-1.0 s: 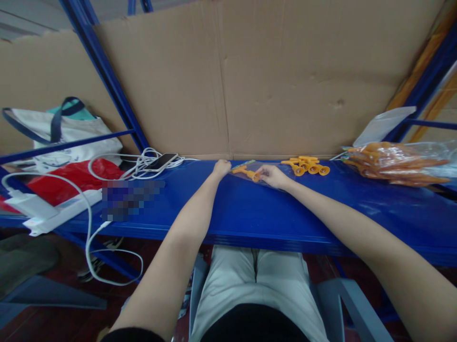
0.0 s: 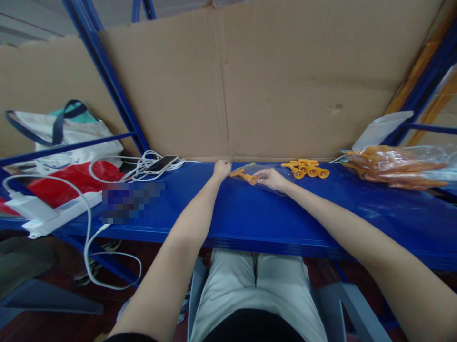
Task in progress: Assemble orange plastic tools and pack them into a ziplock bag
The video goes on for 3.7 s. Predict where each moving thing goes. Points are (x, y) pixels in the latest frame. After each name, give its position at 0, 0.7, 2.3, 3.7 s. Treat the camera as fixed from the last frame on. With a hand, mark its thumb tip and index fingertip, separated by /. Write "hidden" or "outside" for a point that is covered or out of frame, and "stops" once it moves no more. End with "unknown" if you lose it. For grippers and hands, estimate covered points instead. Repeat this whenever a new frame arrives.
clear ziplock bag: (256, 176) (262, 178) (249, 176) (243, 172)
orange plastic tool: (244, 176) (246, 180) (244, 182) (233, 178)
orange plastic tool: (293, 169) (293, 169) (293, 169) (275, 166)
left hand: (227, 164)/(232, 167) (245, 168)/(248, 170) (247, 167)/(247, 166) (234, 165)/(233, 165)
right hand: (253, 180)/(251, 179) (252, 181)/(252, 182) (260, 171)/(257, 173) (281, 155)/(281, 156)

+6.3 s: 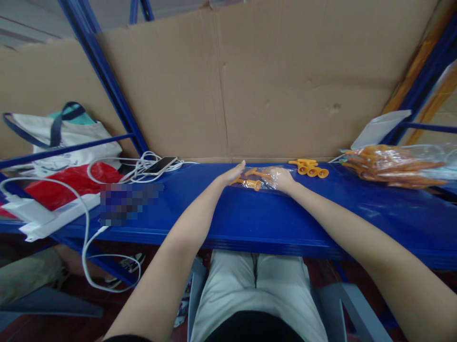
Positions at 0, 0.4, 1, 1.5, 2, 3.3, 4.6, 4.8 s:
clear ziplock bag: (257, 179) (259, 178) (260, 177) (260, 178) (257, 177) (247, 173) stops
orange plastic tool: (248, 183) (250, 182) (250, 182) (250, 182) (249, 182) (238, 178) stops
orange plastic tool: (260, 175) (257, 174) (257, 172) (257, 172) (255, 173) (242, 170) stops
orange plastic tool: hidden hidden hidden hidden (300, 167) (290, 170) (287, 170) (284, 171)
right hand: (263, 177)/(262, 174) (264, 176)/(264, 171) (263, 175)/(268, 175) (263, 178)/(260, 173) (262, 182)/(255, 176) (285, 168)/(283, 168) (286, 171)/(291, 170) unknown

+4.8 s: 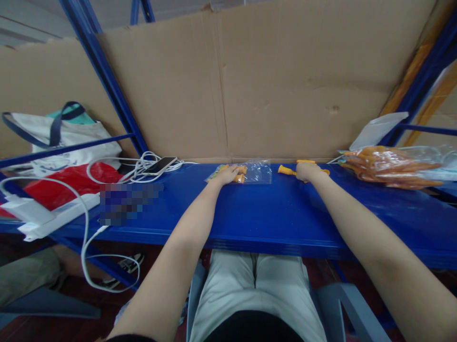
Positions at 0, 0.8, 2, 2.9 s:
orange plastic tool: (284, 171) (271, 173) (264, 170) (265, 173)
left hand: (237, 167)/(238, 165) (238, 168)/(238, 166) (247, 170)/(246, 168) (247, 170)/(245, 168)

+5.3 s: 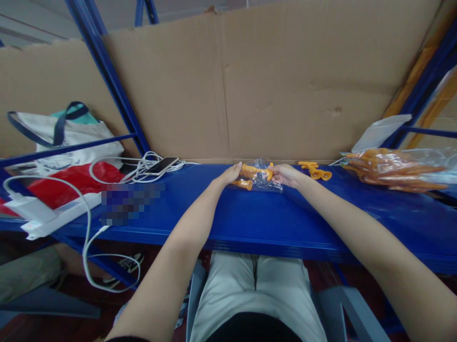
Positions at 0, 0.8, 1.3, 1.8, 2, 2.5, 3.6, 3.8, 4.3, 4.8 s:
right hand: (266, 168)/(264, 171) (265, 166)/(267, 170) (269, 167)/(269, 167) (269, 170)/(271, 172) (268, 172)/(269, 172) (271, 176)/(267, 177) (264, 176)/(265, 176) (262, 182)/(263, 176) stops

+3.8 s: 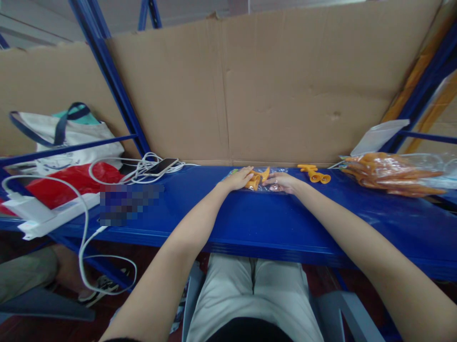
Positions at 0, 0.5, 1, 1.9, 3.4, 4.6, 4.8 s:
clear ziplock bag: (259, 180) (257, 180) (257, 181) (258, 181) (257, 179) (246, 175) (246, 175)
orange plastic tool: (251, 185) (250, 186) (250, 186) (252, 186) (251, 185) (238, 181) (238, 180)
orange plastic tool: (261, 177) (258, 176) (257, 177) (256, 176) (260, 175) (245, 171) (245, 171)
orange plastic tool: hidden hidden (310, 173) (310, 173) (310, 173) (290, 175) (289, 176)
left hand: (252, 174)/(254, 168) (251, 174)/(253, 168) (252, 177)/(255, 170) (253, 177)/(255, 176) (251, 175)/(253, 175) (236, 170)/(237, 173) (236, 170)/(237, 174)
right hand: (262, 185)/(262, 178) (262, 181)/(261, 179) (262, 183)/(256, 179) (259, 184)/(256, 178) (266, 179)/(263, 180) (296, 174)/(286, 168) (294, 177)/(288, 173)

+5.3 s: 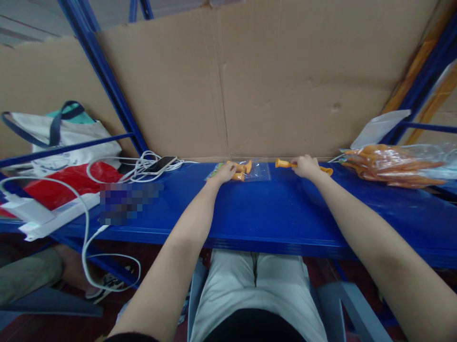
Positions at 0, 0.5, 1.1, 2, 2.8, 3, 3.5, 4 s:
clear ziplock bag: (246, 171) (247, 172) (249, 173) (252, 174) (259, 174) stops
orange plastic tool: (238, 177) (239, 178) (241, 178) (247, 180) stops
orange plastic tool: (244, 167) (246, 169) (247, 169) (253, 170) stops
orange plastic tool: (287, 164) (267, 171) (262, 172) (264, 176) (260, 177) (259, 178) (261, 177) (258, 176)
left hand: (235, 167)/(237, 170) (238, 168)/(239, 171) (237, 167)/(239, 165) (251, 171)/(250, 170) (248, 173)/(247, 170) (248, 169)/(247, 167) (243, 163)/(243, 163) (244, 164)/(244, 167)
right hand: (293, 167)/(289, 165) (273, 171)/(269, 171) (267, 176)/(263, 176) (269, 173)/(263, 172) (269, 176)/(276, 177) (265, 177)/(274, 176) (265, 176)/(274, 176) (265, 171)/(268, 175)

